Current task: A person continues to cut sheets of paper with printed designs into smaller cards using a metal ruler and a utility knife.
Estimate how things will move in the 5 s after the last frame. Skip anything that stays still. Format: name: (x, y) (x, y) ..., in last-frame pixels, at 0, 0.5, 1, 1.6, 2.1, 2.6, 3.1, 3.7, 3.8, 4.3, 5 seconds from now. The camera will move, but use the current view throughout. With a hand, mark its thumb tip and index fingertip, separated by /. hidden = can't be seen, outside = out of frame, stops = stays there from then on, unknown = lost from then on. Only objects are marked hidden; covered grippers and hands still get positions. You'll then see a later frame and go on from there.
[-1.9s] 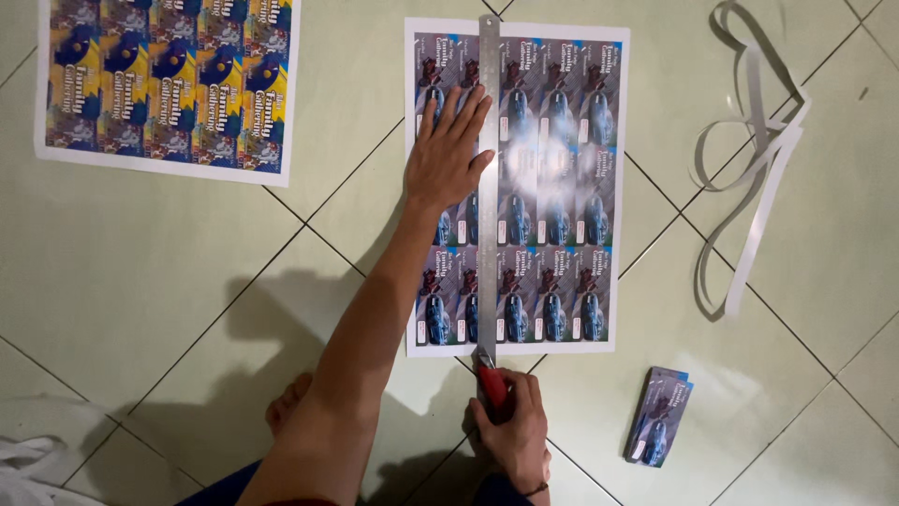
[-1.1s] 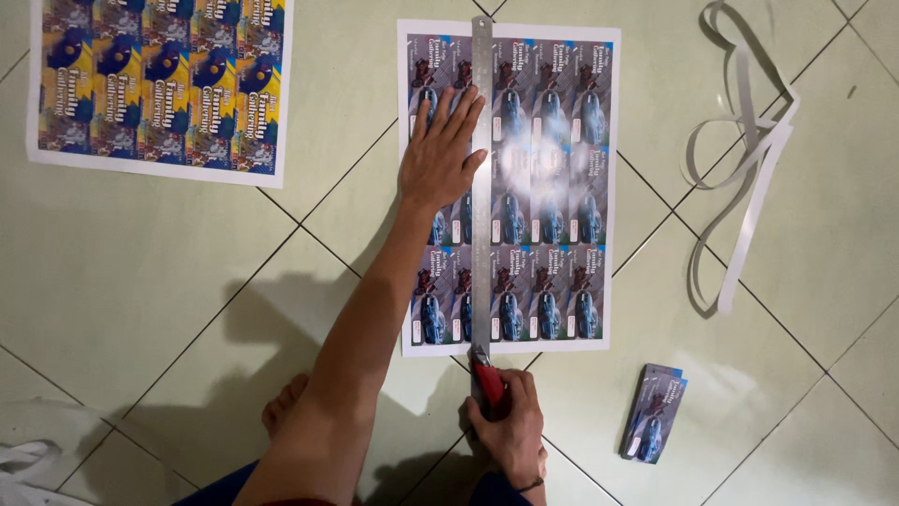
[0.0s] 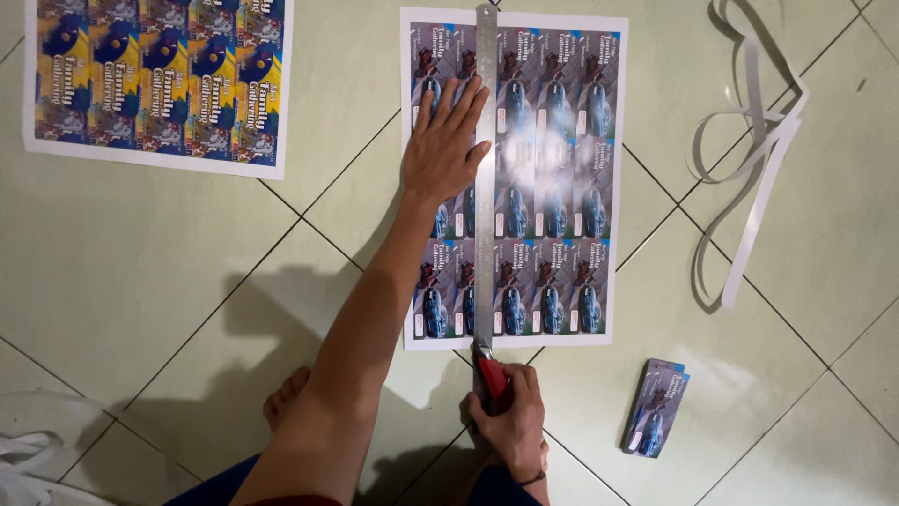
red utility knife with silver tip: (492, 375) (491, 376) (490, 376) (491, 377) (492, 378) (491, 377) (520, 332) (514, 328) (514, 327) (515, 268) (530, 110)
left hand: (488, 141)/(486, 89) (490, 142)/(485, 88) (489, 143)/(485, 88) (489, 143)/(485, 89) (489, 142)/(485, 89) (489, 143)/(484, 89) (491, 143)/(485, 90) (490, 142)/(486, 87) (490, 141)/(487, 86) (492, 139)/(488, 84) (483, 136)/(492, 71)
right hand: (473, 397)/(495, 365) (475, 395)/(494, 366) (474, 397)/(495, 366) (476, 397)/(496, 368) (476, 396)/(495, 365) (473, 396)/(495, 368) (490, 355)/(520, 342) (493, 352)/(518, 340) (493, 352)/(519, 340) (492, 290)/(522, 276) (525, 109)/(517, 141)

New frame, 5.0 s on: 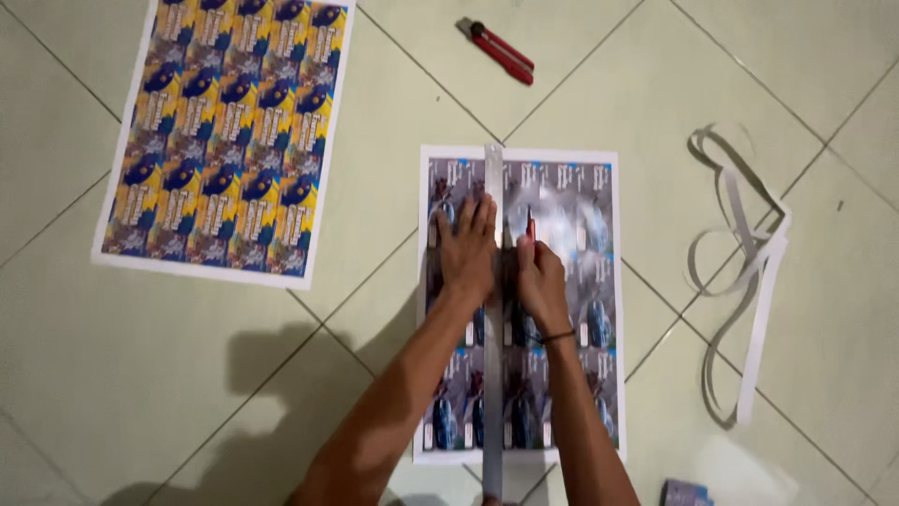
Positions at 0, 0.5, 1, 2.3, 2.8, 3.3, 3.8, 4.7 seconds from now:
red utility knife with silver tip: (530, 236) (510, 184) (504, 187) (502, 295) (504, 344) (501, 357) (503, 416) (501, 416)
left hand: (488, 255)/(495, 204) (497, 286)/(501, 207) (481, 270)/(499, 209) (477, 303)/(488, 276) (494, 337)/(492, 274) (486, 366)/(488, 307) (486, 365)/(487, 328) (469, 422)/(487, 373)
right hand: (525, 237)/(519, 261) (512, 180)/(493, 216) (506, 174)/(501, 210) (500, 291)/(486, 319) (490, 339)/(475, 383) (496, 354)/(486, 394) (505, 409)/(505, 453) (502, 407)/(490, 451)

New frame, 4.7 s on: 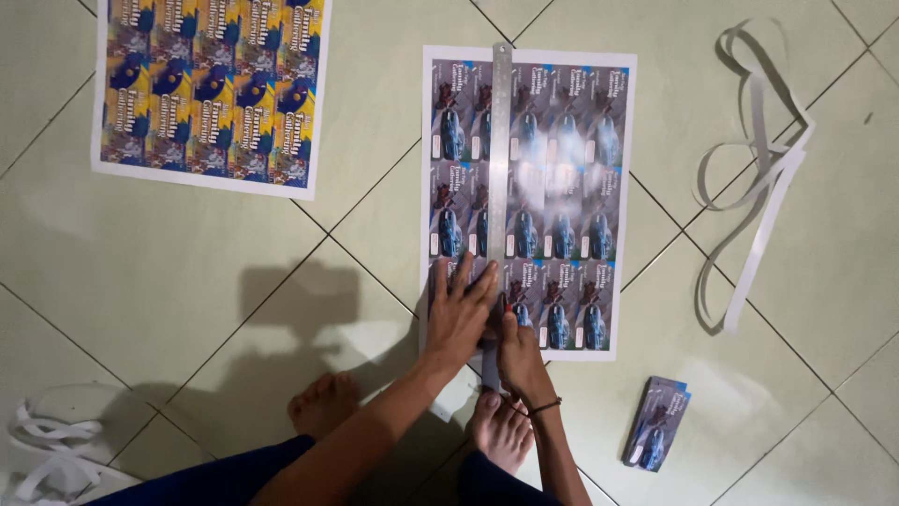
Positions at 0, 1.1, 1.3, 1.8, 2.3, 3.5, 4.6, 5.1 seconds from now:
long metal ruler: (496, 233) (495, 234) (497, 235) (498, 241) (514, 241) (503, 246) stops
red utility knife with silver tip: (508, 318) (505, 376) (509, 375) (508, 346) (542, 353) (515, 370) (506, 372) (506, 371)
printed sheet of gray cards with blue cars: (525, 208) (525, 208) (525, 208) (525, 208) (539, 212) (567, 226) stops
left hand: (478, 323)/(497, 277) (493, 355)/(498, 276) (495, 352)/(500, 276) (458, 307)/(454, 231) (476, 307)/(470, 229) (492, 192)/(488, 151) (510, 174)/(505, 126) (506, 173)/(504, 126)
right hand: (510, 310)/(497, 348) (507, 374)/(486, 406) (507, 374)/(504, 414) (481, 361)/(506, 367) (510, 351)/(545, 334) (494, 368)/(518, 354) stops

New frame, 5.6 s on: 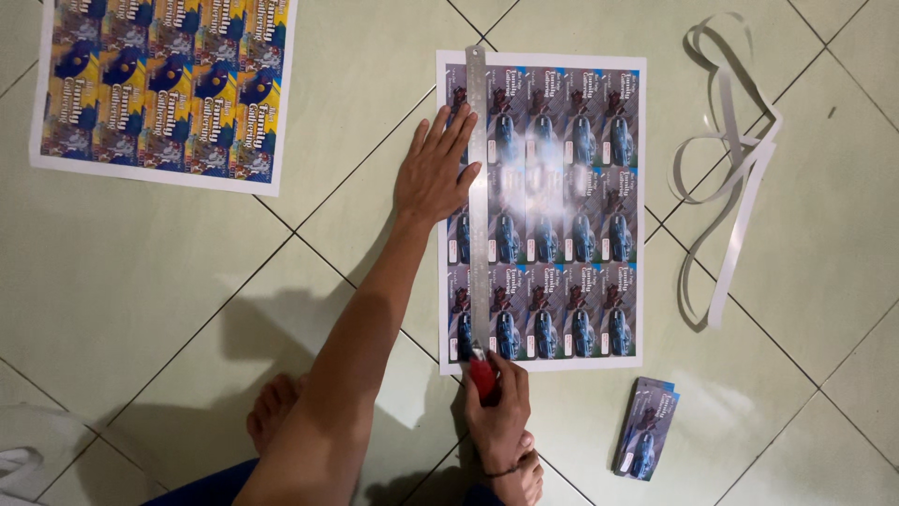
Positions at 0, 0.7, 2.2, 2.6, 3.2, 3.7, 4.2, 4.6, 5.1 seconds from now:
red utility knife with silver tip: (482, 375) (480, 397) stops
right hand: (467, 374)/(491, 352) (469, 399)/(491, 378) stops

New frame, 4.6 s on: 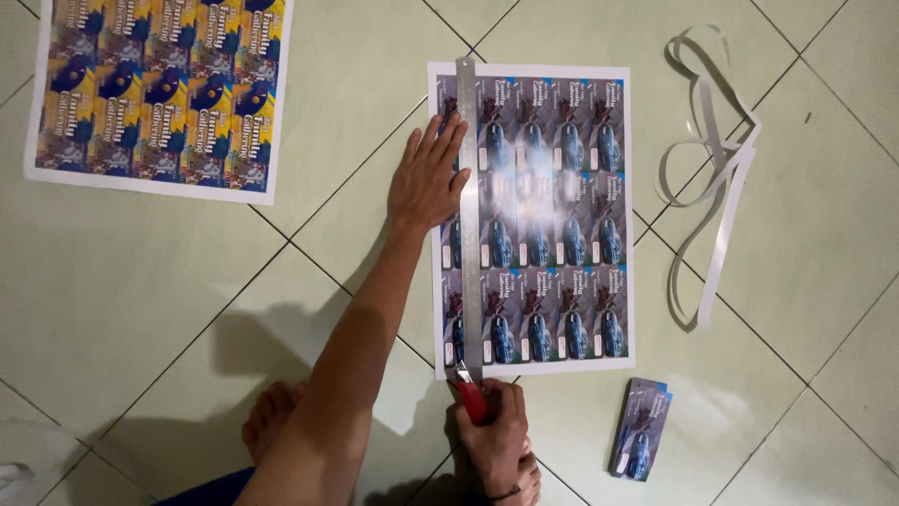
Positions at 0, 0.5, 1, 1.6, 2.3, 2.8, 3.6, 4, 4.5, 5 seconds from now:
red utility knife with silver tip: (472, 398) (470, 398) (469, 397) (470, 398) (485, 378) (486, 391) stops
right hand: (464, 406)/(484, 385) (463, 408)/(483, 385) (461, 408)/(482, 383) (463, 409)/(484, 383) (479, 389)/(486, 377) (461, 395)/(488, 390) stops

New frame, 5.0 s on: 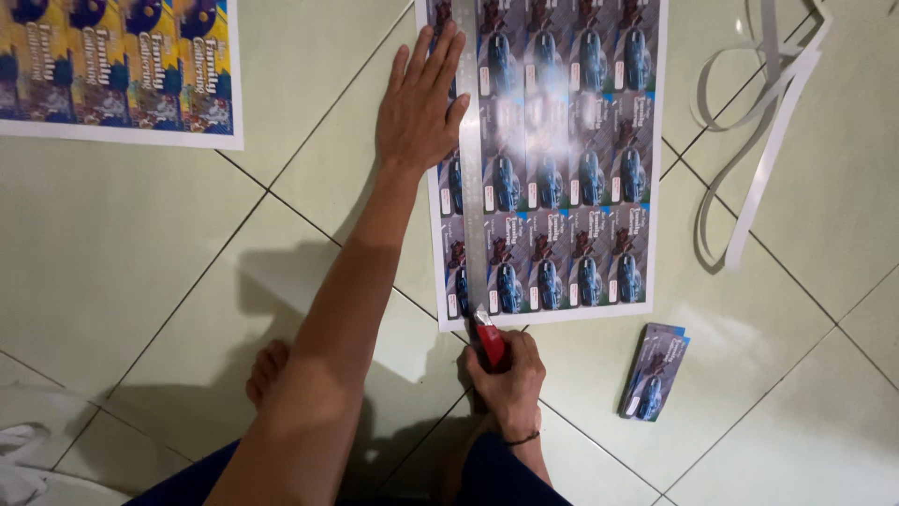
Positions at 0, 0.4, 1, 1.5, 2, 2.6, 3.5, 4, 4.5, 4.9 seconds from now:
red utility knife with silver tip: (490, 342) (515, 341) (511, 305) (516, 309) (512, 244) (519, 125) outside outside (485, 78) (484, 88)
left hand: (468, 93)/(462, 35) (469, 92)/(461, 33) (468, 92)/(460, 32) (469, 91)/(461, 31) (470, 95)/(463, 32) (476, 147)/(467, 30) (475, 140)/(465, 64) (474, 139)/(468, 65) (446, 102)/(466, 39) (447, 132)/(470, 90)
right hand: (471, 350)/(495, 337) (483, 339)/(505, 335) (490, 325)/(511, 328) (487, 328)/(511, 327) (486, 258)/(511, 255) (509, 116)/(491, 170) outside/(466, 38) outside/(467, 36) (475, 72)/(467, 128) (475, 82)/(466, 136)

